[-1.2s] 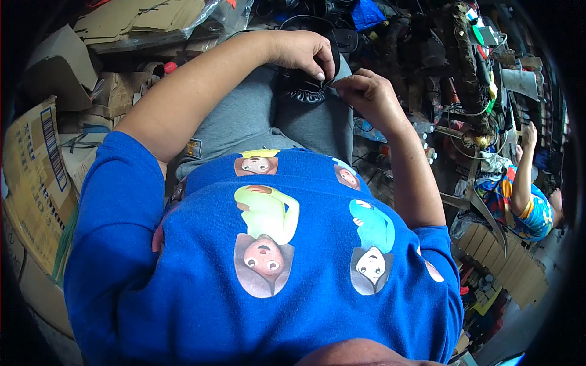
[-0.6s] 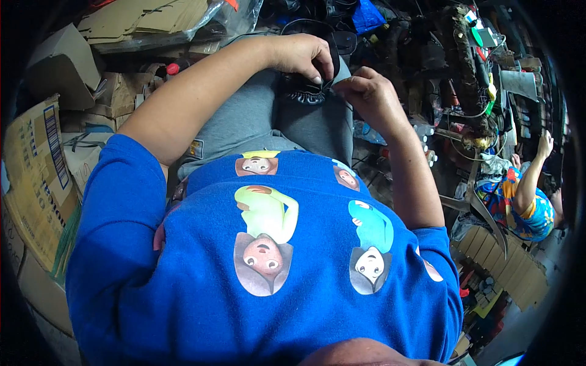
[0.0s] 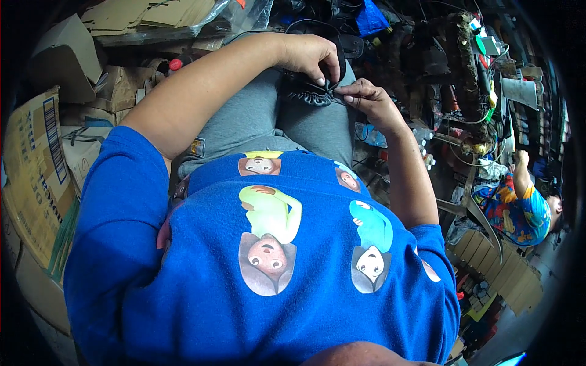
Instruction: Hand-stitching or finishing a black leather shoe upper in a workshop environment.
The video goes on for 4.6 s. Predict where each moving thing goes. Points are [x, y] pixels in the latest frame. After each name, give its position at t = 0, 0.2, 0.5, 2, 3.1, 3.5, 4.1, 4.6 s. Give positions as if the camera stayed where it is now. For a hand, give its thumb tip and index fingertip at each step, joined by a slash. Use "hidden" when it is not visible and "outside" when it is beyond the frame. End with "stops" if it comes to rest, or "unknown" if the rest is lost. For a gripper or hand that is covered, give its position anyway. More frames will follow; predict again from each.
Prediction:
black leather shoe upper: [308, 81] [309, 81] [314, 69] [314, 67] [319, 65] [317, 55] [317, 57] [322, 100]
black thread with needle: [331, 90] [329, 89] [329, 88] [325, 91] [333, 89] [341, 98] [326, 79] [357, 94]
left hand: [319, 86]/[333, 83] [317, 84]/[330, 81] [286, 56]/[310, 52] [296, 88]/[304, 86] [303, 83]/[304, 79] [313, 85]/[313, 83] [297, 84]/[305, 82] [350, 85]/[343, 92]
right hand: [344, 101]/[336, 91] [335, 98]/[332, 88] [338, 103]/[333, 91] [338, 108]/[330, 93] [340, 92]/[344, 94] [362, 105]/[363, 102] [347, 93]/[339, 90] [397, 53]/[384, 54]

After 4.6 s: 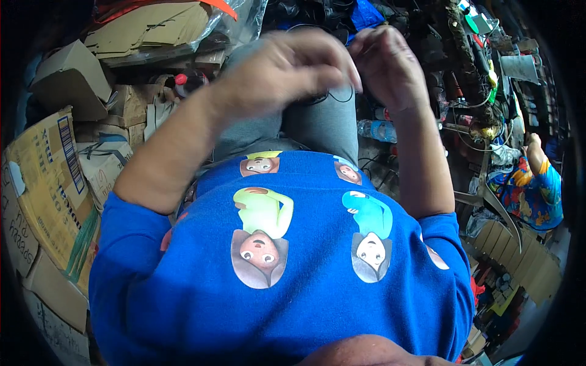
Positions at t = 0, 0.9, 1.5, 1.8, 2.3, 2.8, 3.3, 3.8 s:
black leather shoe upper: [309, 97] [311, 87] [309, 82] [308, 86] [316, 66] [304, 70] [304, 70] [301, 63]
black thread with needle: [346, 87] [332, 82] [329, 88] [327, 89] [322, 82] [337, 90] [339, 91] [277, 82]
left hand: [334, 79]/[330, 87] [322, 84]/[321, 73] [313, 86]/[325, 85] [310, 88]/[324, 85] [308, 78]/[318, 58] [268, 21]/[285, 35] [209, 42]/[219, 47] [217, 71]/[214, 48]
right hand: [382, 42]/[370, 46] [344, 85]/[339, 78] [338, 98]/[332, 90] [344, 97]/[334, 95] [340, 91]/[334, 85] [369, 106]/[372, 113] [401, 112]/[394, 114] [326, 75]/[331, 48]

